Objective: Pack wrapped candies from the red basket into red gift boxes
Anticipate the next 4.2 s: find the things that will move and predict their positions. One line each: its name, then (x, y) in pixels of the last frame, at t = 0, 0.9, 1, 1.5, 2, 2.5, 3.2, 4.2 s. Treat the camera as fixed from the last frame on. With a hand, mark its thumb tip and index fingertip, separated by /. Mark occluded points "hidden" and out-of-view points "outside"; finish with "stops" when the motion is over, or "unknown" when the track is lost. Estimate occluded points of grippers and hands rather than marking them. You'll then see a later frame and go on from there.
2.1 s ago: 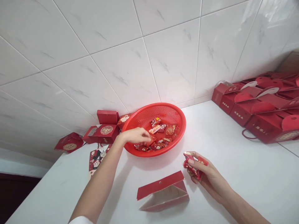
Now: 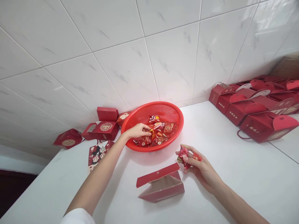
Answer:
bunch of small wrapped candies: (187, 158) (189, 158) (188, 159) (186, 163) (183, 165) (190, 160) (166, 164) hidden
red snack packet with yellow lettering: (151, 134) (147, 156) (147, 192) (152, 198) (152, 186) hidden hidden hidden
left hand: (152, 135)/(152, 133) (139, 149)/(135, 127) (142, 182)/(142, 167) (147, 192)/(157, 205) (153, 185)/(159, 175) (155, 188)/(160, 167) (159, 189)/(160, 157) (158, 188)/(161, 158)
right hand: (183, 155)/(180, 147) (187, 153)/(183, 149) (187, 154)/(183, 150) (182, 161)/(179, 154) (178, 167)/(176, 159) (183, 163)/(185, 154) (162, 153)/(163, 164) (155, 151)/(148, 145)

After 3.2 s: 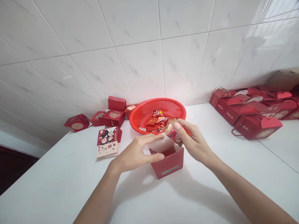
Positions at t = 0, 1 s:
right hand: (173, 122)/(171, 135) (169, 119)/(162, 119)

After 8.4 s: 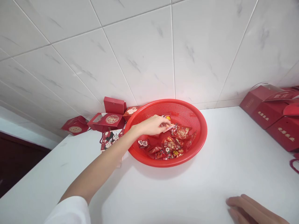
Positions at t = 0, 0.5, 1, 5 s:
small candy with white heart label: (143, 143) (151, 141) (160, 139) (164, 157)
left hand: (164, 128)/(171, 129) (148, 143)/(156, 139) (161, 133)/(162, 129) unknown

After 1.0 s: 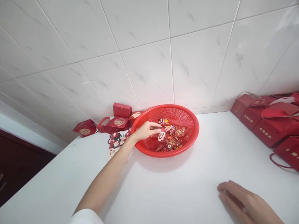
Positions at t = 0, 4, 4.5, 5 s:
red gift box with cord handles: (85, 129) hidden (178, 203) (172, 183)
small candy with white heart label: (162, 136) (164, 150) stops
right hand: (221, 192)/(221, 197) (217, 179)/(219, 185) (221, 185)/(219, 188) (220, 184)/(217, 189)

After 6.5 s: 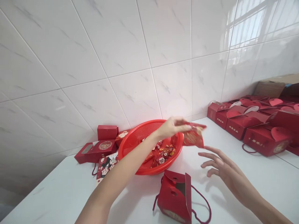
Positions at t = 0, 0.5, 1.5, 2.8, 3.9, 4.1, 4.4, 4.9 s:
red snack packet with gold emblem: (194, 136) (217, 167) (207, 173) (205, 178) stops
left hand: (193, 128)/(190, 127) (173, 148)/(171, 148) (175, 154)/(171, 149) (169, 162)/(168, 155) (158, 145)/(159, 146) (158, 136)/(163, 136) (150, 135)/(152, 136) (154, 139)/(147, 139)
right hand: (214, 156)/(203, 150) (211, 160)/(202, 162) (198, 172)/(196, 178) (195, 178)/(200, 186) (196, 181)/(195, 187) (195, 179)/(196, 187) (195, 179)/(196, 187) (195, 181)/(194, 187)

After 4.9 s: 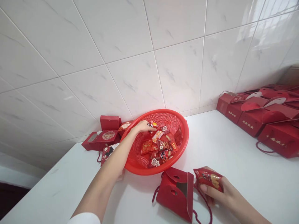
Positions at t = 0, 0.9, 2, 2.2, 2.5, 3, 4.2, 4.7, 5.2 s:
red gift box with cord handles: (176, 193) (176, 193) (176, 193) (176, 193) (176, 193) (176, 193) (176, 193) (176, 193) (181, 198)
red snack packet with gold emblem: (208, 180) (208, 180) (208, 181) (208, 181) (208, 181) (209, 178) (213, 181) (215, 178) (246, 222)
left hand: (156, 131)/(150, 131) (164, 149)/(164, 149) (164, 137)/(163, 135) (157, 127)/(156, 130) (154, 125)/(153, 129) (149, 131)/(154, 129) (160, 132)/(157, 133) (163, 137)/(164, 133) (178, 188)/(183, 206)
right hand: (198, 181)/(197, 185) (198, 181)/(197, 185) (198, 184)/(194, 185) (198, 184)/(194, 185) (197, 183)/(194, 184) (199, 180)/(196, 180) (207, 186)/(202, 178) (210, 186)/(206, 179) outside/(215, 210)

